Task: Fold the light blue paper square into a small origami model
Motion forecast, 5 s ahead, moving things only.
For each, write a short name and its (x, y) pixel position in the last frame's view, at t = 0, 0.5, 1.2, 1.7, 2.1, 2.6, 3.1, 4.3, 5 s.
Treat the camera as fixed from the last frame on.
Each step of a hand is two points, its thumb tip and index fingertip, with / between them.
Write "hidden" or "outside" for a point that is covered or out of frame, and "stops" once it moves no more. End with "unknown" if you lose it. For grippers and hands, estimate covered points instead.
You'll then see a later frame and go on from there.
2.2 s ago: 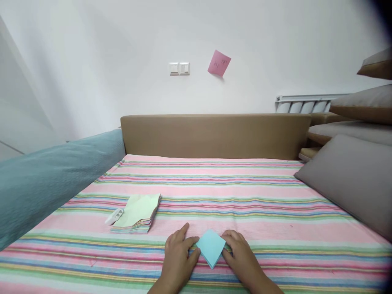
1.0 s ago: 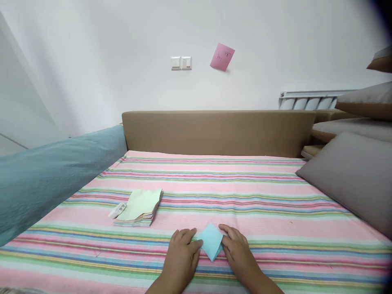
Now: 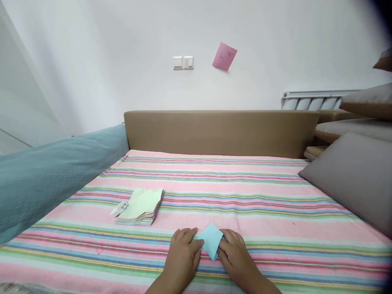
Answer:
light blue folded paper: (212, 240) (210, 240) (208, 241) (213, 241) (211, 241) (210, 240) (209, 239) (206, 237) (204, 237)
left hand: (197, 248)/(206, 244) (197, 248)/(206, 244) (196, 248)/(206, 244) (196, 248)/(205, 243) (196, 248)/(206, 243) (205, 256)/(205, 244) (205, 253)/(205, 244) (198, 240)/(199, 237) (199, 239)/(200, 238)
right hand: (220, 247)/(213, 249) (218, 246)/(209, 243) (217, 245)/(208, 239) (223, 237)/(214, 233) (219, 243)/(211, 243) (209, 257)/(206, 239) (207, 250)/(203, 239) (206, 246)/(202, 242) (208, 241)/(209, 249)

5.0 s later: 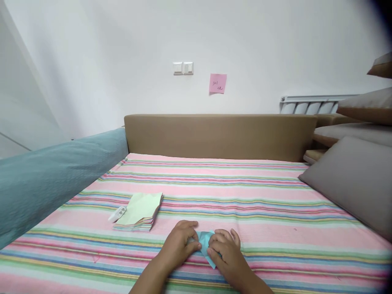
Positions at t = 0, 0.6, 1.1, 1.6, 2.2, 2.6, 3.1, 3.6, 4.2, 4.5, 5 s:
light blue folded paper: (205, 244) (205, 243) (204, 242) (204, 244) (207, 247) (208, 247) (209, 247) (213, 247) stops
left hand: (199, 246)/(200, 245) (196, 238)/(197, 236) (197, 237)/(199, 236) (198, 236)/(201, 230) (195, 238)/(201, 238) (196, 238)/(201, 240) (200, 237)/(205, 233) (198, 242)/(208, 249) (210, 254)/(209, 252) (210, 254)/(210, 251) (209, 253)/(208, 248)
right hand: (208, 248)/(209, 256) (208, 250)/(207, 251) (207, 251)/(205, 246) (205, 249)/(203, 243) (211, 247)/(213, 249) (215, 244)/(214, 249) (220, 249)/(214, 249) (227, 250)/(221, 248) (230, 249)/(222, 248) (227, 250)/(222, 251) (220, 250)/(214, 234)

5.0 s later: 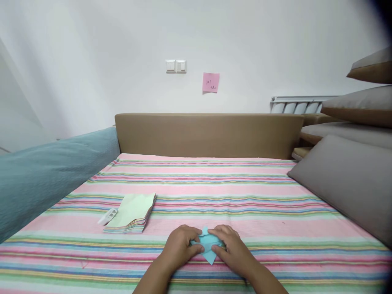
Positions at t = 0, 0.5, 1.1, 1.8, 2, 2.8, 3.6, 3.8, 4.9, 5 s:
light blue folded paper: (208, 244) (205, 243) (202, 244) (201, 245) stops
left hand: (202, 251)/(201, 246) (198, 247)/(202, 238) (187, 238)/(192, 238) (185, 239)/(188, 240) (185, 240)/(188, 240) (185, 242)/(189, 240) (185, 241)/(190, 239) stops
right hand: (213, 247)/(207, 231) (209, 244)/(205, 238) (206, 243)/(202, 234) (206, 244)/(202, 234) (206, 244)/(202, 234) (207, 244)/(198, 236) stops

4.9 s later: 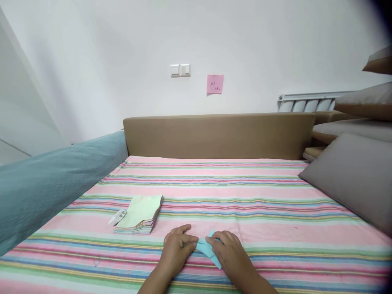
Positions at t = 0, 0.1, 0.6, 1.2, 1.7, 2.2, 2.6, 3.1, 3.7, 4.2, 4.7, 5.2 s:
light blue folded paper: (206, 248) (206, 249) (205, 249) (213, 251) (211, 251) (211, 248) (215, 247) stops
left hand: (194, 245)/(199, 239) (193, 246)/(199, 240) (190, 247)/(196, 245) (211, 279)/(214, 245) (213, 293)/(216, 251) (213, 293)/(218, 254) (212, 293)/(217, 253) (211, 288)/(218, 253) (214, 284)/(217, 253) stops
right hand: (215, 246)/(205, 239) (215, 247)/(205, 240) (216, 247)/(206, 239) (214, 247)/(205, 238) (215, 246)/(206, 237) (216, 242)/(209, 235) (222, 242)/(220, 242) (226, 237)/(222, 241) (227, 240)/(223, 243) stops

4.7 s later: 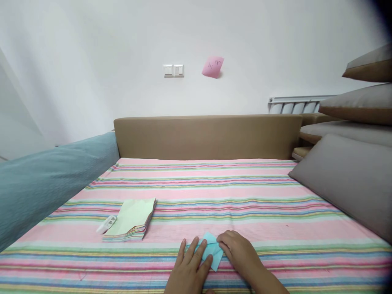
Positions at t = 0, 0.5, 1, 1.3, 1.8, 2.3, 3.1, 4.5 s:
right hand: (222, 243)/(217, 246) (223, 242)/(215, 245) (224, 245)/(217, 246) (224, 246)/(220, 248) (225, 245)/(218, 245) (226, 255)/(215, 248) (227, 263)/(210, 252) (225, 261)/(214, 253)

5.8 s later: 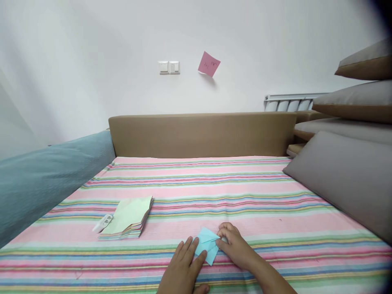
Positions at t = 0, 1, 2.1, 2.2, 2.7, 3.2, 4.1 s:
right hand: (220, 241)/(218, 242) (221, 235)/(227, 247) (216, 235)/(225, 249) (216, 234)/(226, 249) (218, 237)/(223, 249) (218, 241)/(220, 249) (212, 243)/(216, 246)

